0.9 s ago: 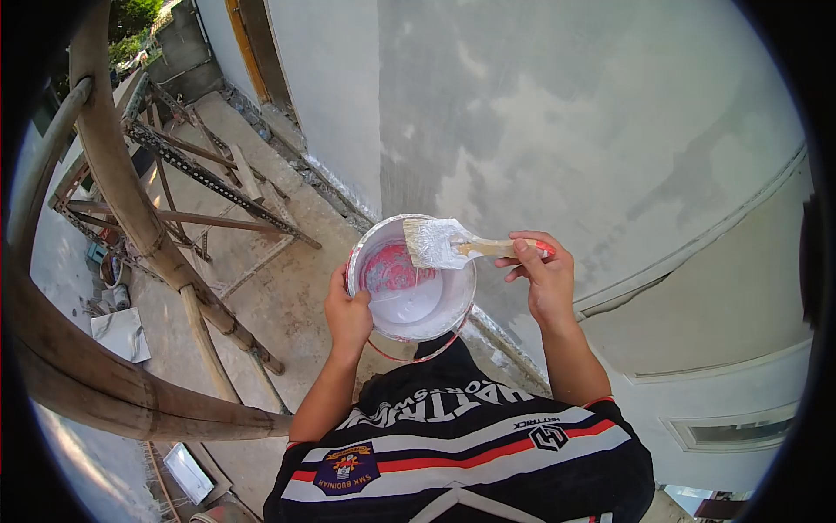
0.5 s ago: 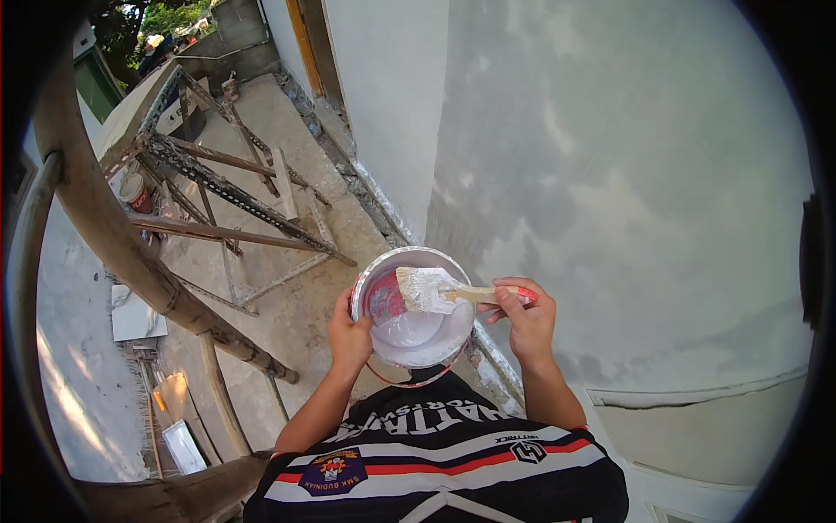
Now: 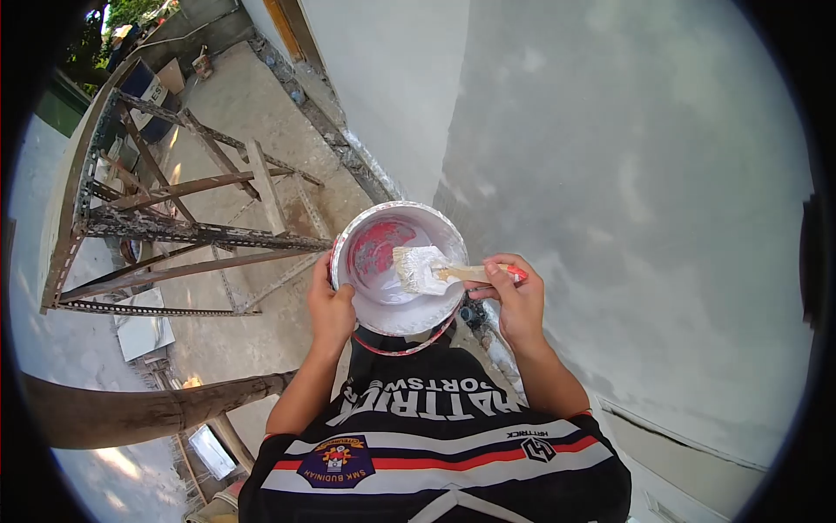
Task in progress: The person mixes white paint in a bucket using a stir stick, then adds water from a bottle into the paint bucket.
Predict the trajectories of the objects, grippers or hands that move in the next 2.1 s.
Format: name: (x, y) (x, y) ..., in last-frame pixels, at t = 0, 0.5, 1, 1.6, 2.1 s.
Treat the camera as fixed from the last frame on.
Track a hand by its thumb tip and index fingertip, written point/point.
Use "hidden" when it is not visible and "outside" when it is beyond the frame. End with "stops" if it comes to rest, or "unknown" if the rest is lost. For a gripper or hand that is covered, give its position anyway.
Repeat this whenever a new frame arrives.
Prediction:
small white paint bucket: (400, 268) (364, 176) (359, 161) (361, 164) (367, 167)
wooden paintbrush with red tip: (452, 272) (397, 178) (377, 148) (368, 131) (383, 163)
left hand: (346, 288)/(339, 250) (322, 176)/(328, 147) (321, 151)/(335, 129) (324, 153)/(338, 131) (329, 154)/(345, 132)
right hand: (492, 264)/(484, 259) (425, 182)/(428, 181) (398, 156)/(405, 155) (383, 144)/(393, 138) (397, 178)/(403, 173)

